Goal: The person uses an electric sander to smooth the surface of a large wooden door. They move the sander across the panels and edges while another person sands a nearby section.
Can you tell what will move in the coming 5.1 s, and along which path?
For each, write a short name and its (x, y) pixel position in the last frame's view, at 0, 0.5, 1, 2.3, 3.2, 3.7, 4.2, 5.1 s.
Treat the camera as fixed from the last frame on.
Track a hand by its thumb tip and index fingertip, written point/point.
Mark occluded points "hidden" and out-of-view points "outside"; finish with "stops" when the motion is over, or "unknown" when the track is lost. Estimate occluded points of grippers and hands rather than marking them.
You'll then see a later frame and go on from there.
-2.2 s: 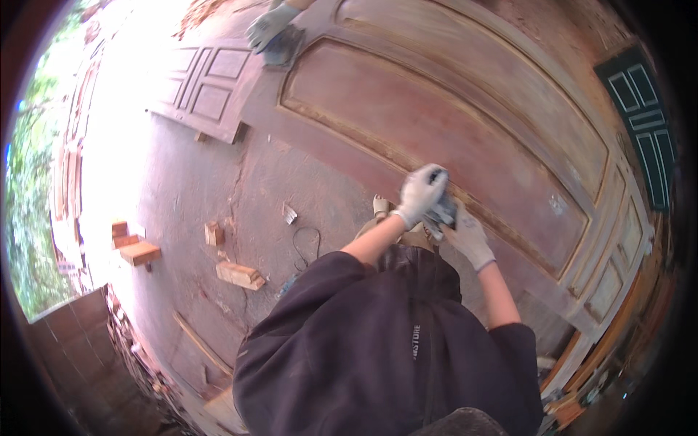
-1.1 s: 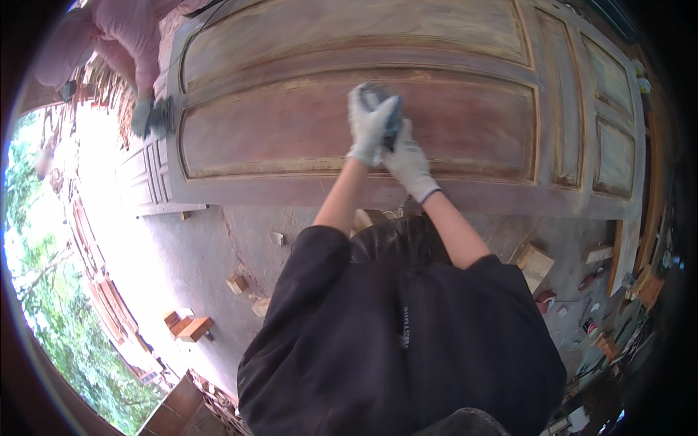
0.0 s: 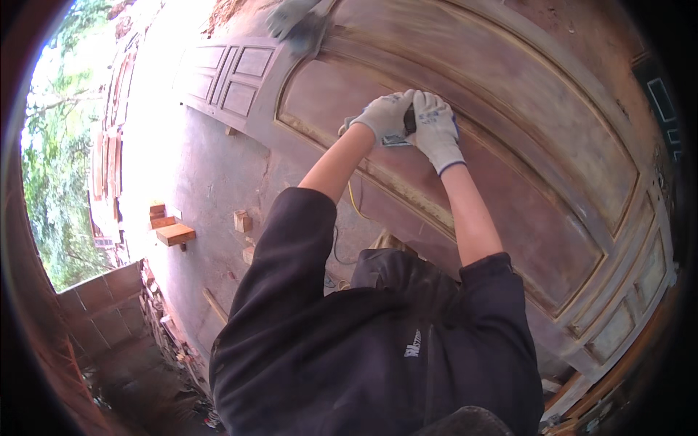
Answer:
blue and gray electric sander: (397, 122) (532, 188) (570, 243) (548, 203) (517, 196) (424, 169) (534, 226) (578, 247)
left hand: (410, 129)/(415, 95) (536, 198)/(552, 173) (571, 247)/(577, 234) (530, 197)/(527, 177) (498, 190)/(493, 170) (388, 165)/(392, 147) (514, 222)/(512, 198) (564, 243)/(562, 222)
right hand: (413, 131)/(417, 97) (530, 195)/(555, 179) (574, 255)/(589, 237) (539, 206)/(554, 195) (511, 201)/(518, 183) (403, 170)/(411, 155) (529, 231)/(542, 222) (577, 253)/(588, 245)

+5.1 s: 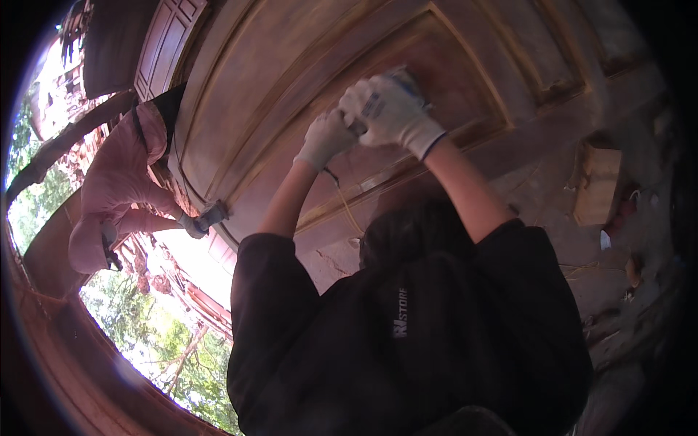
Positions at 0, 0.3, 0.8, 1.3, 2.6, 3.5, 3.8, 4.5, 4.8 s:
blue and gray electric sander: (376, 105) (369, 118) (379, 138) (390, 122) (402, 139) (425, 162) (457, 139) (400, 68) (368, 101)
left hand: (361, 130)/(346, 118) (351, 135)/(337, 126) (368, 155)/(356, 141) (390, 142)/(375, 125) (399, 160)/(386, 129) (410, 182)/(398, 155) (453, 149)/(441, 115) (396, 90)/(380, 67) (356, 125)/(342, 105)
right hand: (358, 130)/(348, 112) (348, 138)/(340, 120) (362, 156)/(357, 141) (383, 145)/(376, 126) (397, 162)/(395, 139) (413, 188)/(408, 164) (456, 154)/(458, 130) (399, 82)/(391, 53) (358, 121)/(347, 96)

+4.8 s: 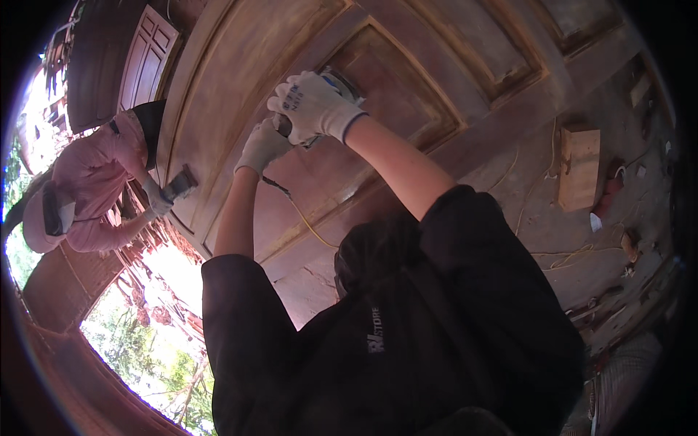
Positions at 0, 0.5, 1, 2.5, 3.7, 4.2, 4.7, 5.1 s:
blue and gray electric sander: (308, 109) (322, 137) (334, 115) (291, 106) (327, 135) (249, 212) (271, 162) (267, 164)
left hand: (300, 134)/(288, 117) (317, 156)/(311, 131) (335, 135)/(325, 108) (294, 125)/(287, 101) (335, 144)/(331, 131) (257, 216)/(248, 203) (277, 174)/(270, 158) (271, 174)/(259, 161)
right hand: (295, 128)/(283, 107) (313, 154)/(306, 130) (332, 128)/(324, 101) (292, 122)/(281, 96) (337, 154)/(317, 120) (248, 227)/(242, 206) (267, 182)/(262, 156) (263, 178)/(255, 153)

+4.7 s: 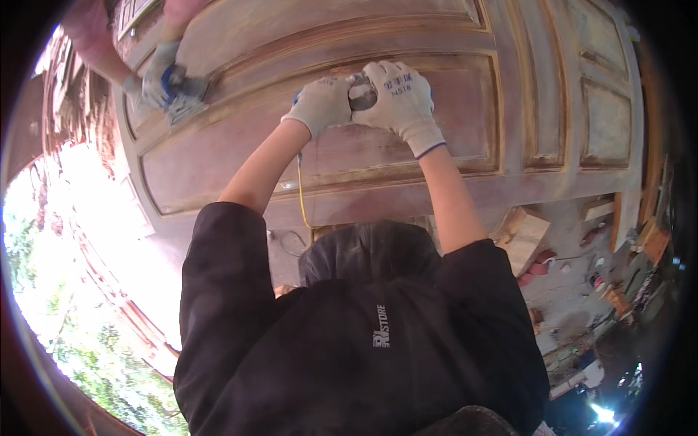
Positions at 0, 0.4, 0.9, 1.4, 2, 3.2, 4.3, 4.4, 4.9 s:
blue and gray electric sander: (358, 95) (353, 93) (368, 85) (364, 90) (403, 104) (434, 128) (312, 157) (292, 166) (301, 149)
left hand: (349, 110)/(343, 90) (342, 107)/(331, 85) (355, 102)/(340, 82) (360, 109)/(341, 87) (394, 119)/(386, 94) (430, 138)/(423, 120) (301, 168)/(302, 140) (287, 177)/(285, 151) (298, 167)/(289, 138)
right hand: (350, 112)/(362, 82) (351, 104)/(361, 74) (371, 98)/(379, 62) (370, 98)/(372, 66) (402, 120)/(411, 87) (437, 144)/(448, 109) (300, 172)/(304, 149) (285, 180)/(287, 153) (289, 167)/(297, 133)

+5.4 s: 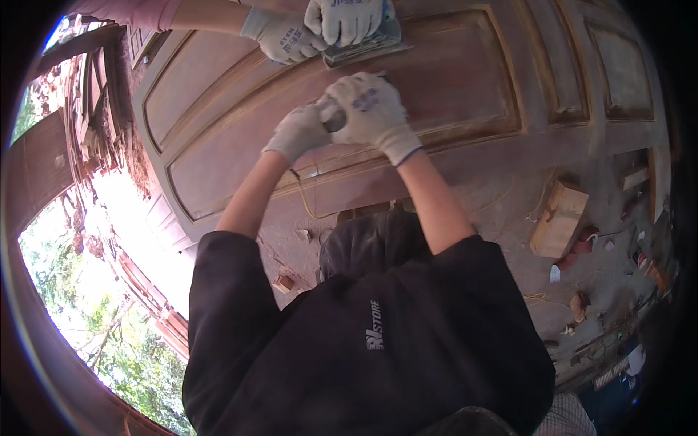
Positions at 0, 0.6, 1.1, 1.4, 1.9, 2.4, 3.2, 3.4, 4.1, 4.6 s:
blue and gray electric sander: (338, 112) (344, 126) (363, 144) (388, 137) (410, 96) (403, 106) (409, 103) (433, 89) (431, 122) (339, 133)
left hand: (333, 132)/(321, 113) (329, 146)/(318, 128) (345, 166)/(340, 135) (379, 153)/(372, 121) (404, 113)/(397, 86) (393, 122)/(388, 94) (393, 120)/(390, 86) (410, 106)/(409, 79) (422, 142)/(416, 112) (344, 139)/(338, 119)
right hand: (329, 129)/(333, 97) (330, 143)/(331, 113) (352, 162)/(353, 136) (384, 149)/(388, 123) (411, 111)/(411, 73) (399, 116)/(404, 86) (409, 116)/(415, 80) (431, 101)/(439, 68) (432, 143)/(428, 107) (344, 146)/(335, 109)

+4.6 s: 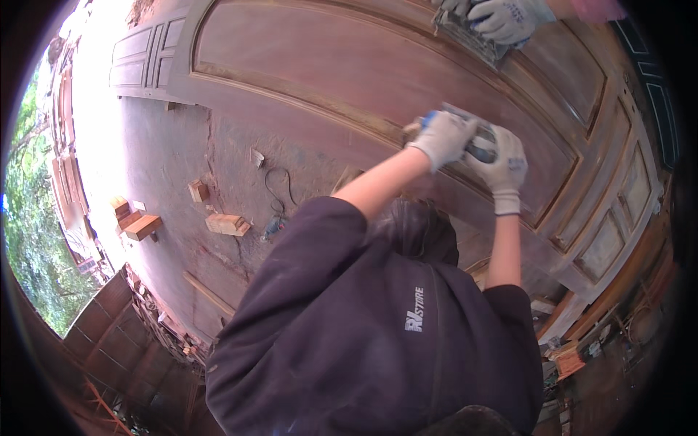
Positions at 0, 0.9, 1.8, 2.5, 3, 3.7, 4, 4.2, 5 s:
blue and gray electric sander: (466, 138) (417, 97) (358, 96) (348, 82) (353, 70) (440, 105) (327, 45) (331, 44) (345, 75)
left hand: (461, 143)/(468, 127) (411, 128)/(404, 118) (338, 54)/(347, 63) (332, 42)/(340, 49) (337, 22)/(343, 34) (449, 68)/(450, 66) (322, 14)/(327, 11) (326, 13)/(333, 11) (344, 44)/(351, 42)
right hand: (465, 152)/(488, 126) (434, 126)/(443, 99) (377, 115)/(382, 94) (363, 105)/(369, 71) (350, 87)/(366, 57) (446, 129)/(464, 118) (337, 64)/(352, 56) (340, 66)/(356, 58) (349, 104)/(372, 84)

